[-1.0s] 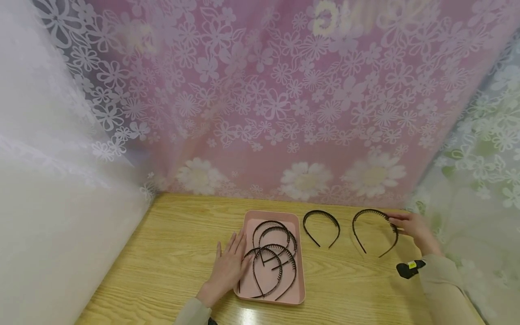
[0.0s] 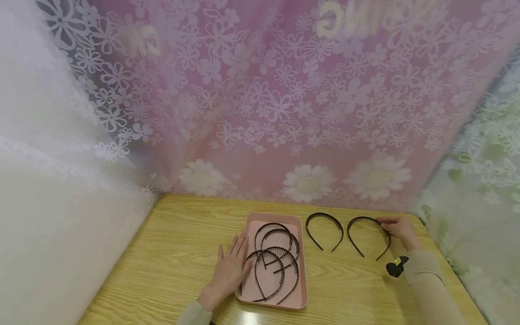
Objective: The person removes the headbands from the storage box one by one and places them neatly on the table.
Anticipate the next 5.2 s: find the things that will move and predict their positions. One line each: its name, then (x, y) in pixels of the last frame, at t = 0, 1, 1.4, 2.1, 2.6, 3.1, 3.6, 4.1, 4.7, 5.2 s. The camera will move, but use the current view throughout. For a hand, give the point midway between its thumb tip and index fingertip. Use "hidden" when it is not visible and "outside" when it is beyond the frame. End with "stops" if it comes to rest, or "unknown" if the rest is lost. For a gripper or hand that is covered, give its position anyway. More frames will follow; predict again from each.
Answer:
right hand: (383, 221) (383, 216) (377, 210) (354, 210) (337, 214) (319, 217) (302, 228) (293, 238) (290, 244) (289, 249)

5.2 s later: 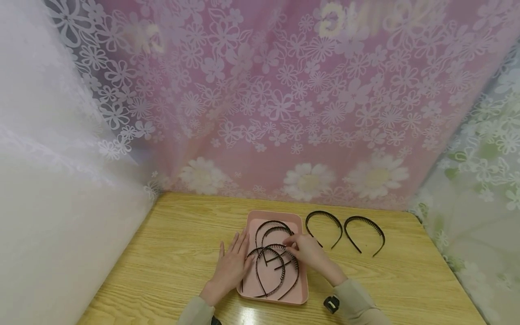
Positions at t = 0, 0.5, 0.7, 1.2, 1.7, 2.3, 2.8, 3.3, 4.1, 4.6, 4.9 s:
black toothed headband: (278, 270) (276, 270) (276, 270) (280, 265) (287, 254) (295, 247) (303, 244) (313, 245) (328, 250) (337, 252) (342, 255)
right hand: (290, 246) (291, 248) (290, 247) (293, 240) (301, 230) (309, 224) (316, 221) (325, 222) (340, 227) (350, 231) (355, 234)

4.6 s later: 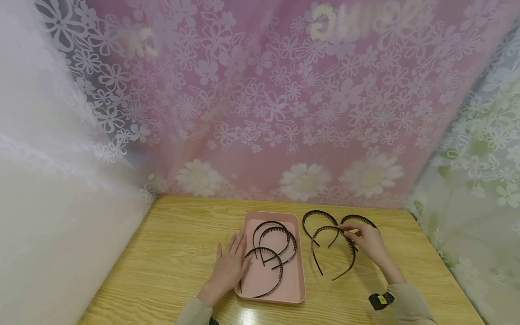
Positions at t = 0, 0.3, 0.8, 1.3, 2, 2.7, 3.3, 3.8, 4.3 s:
black toothed headband: (333, 251) (338, 253) (347, 255) (358, 255) (376, 253) (392, 257) (404, 256) (410, 252) (415, 251)
right hand: (345, 229) (351, 232) (359, 234) (371, 234) (389, 231) (405, 236) (418, 234) (426, 231) (428, 229)

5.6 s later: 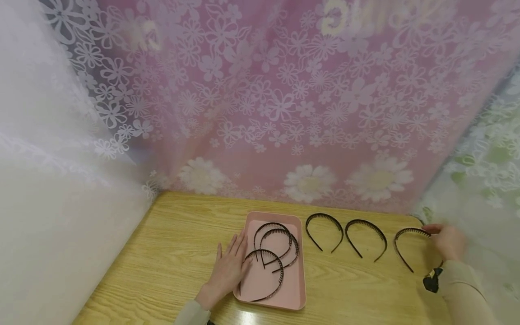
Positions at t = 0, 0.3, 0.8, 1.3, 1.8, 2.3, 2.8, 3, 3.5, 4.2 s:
right hand: (433, 231) (431, 232) (428, 231) (429, 231) (416, 216) (393, 216) (368, 215) (358, 215) (334, 221) (309, 232)

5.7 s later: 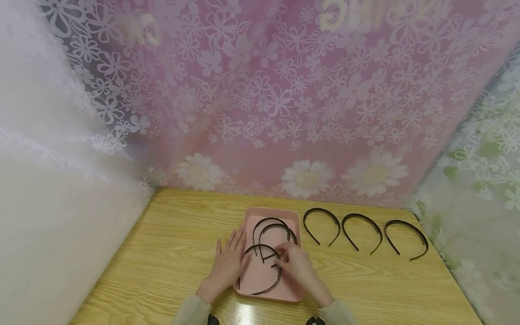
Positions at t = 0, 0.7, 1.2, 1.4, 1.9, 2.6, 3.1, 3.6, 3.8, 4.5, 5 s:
black toothed headband: (261, 268) (261, 267) (270, 262) (272, 260) (280, 253) (290, 248) (299, 247) (315, 248) (320, 249) (329, 263) (329, 272)
right hand: (280, 254) (281, 253) (288, 244) (290, 241) (297, 234) (307, 230) (317, 229) (333, 230) (337, 231) (344, 244) (342, 251)

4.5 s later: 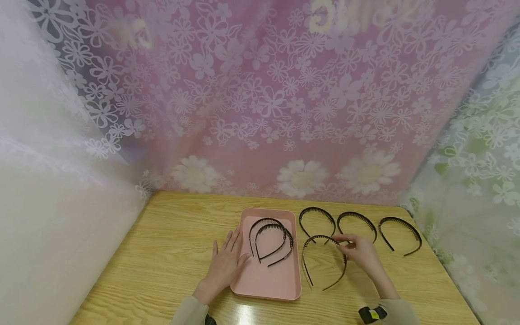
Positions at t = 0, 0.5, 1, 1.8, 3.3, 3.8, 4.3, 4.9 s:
black toothed headband: (324, 261) (324, 270) (322, 275) stops
black toothed headband: (267, 237) (267, 237) (267, 237) (267, 237) (267, 237) (267, 237) (264, 240) (260, 246)
right hand: (339, 242) (337, 249) (334, 254) (339, 240) (295, 211) (284, 217) (280, 219) (276, 223)

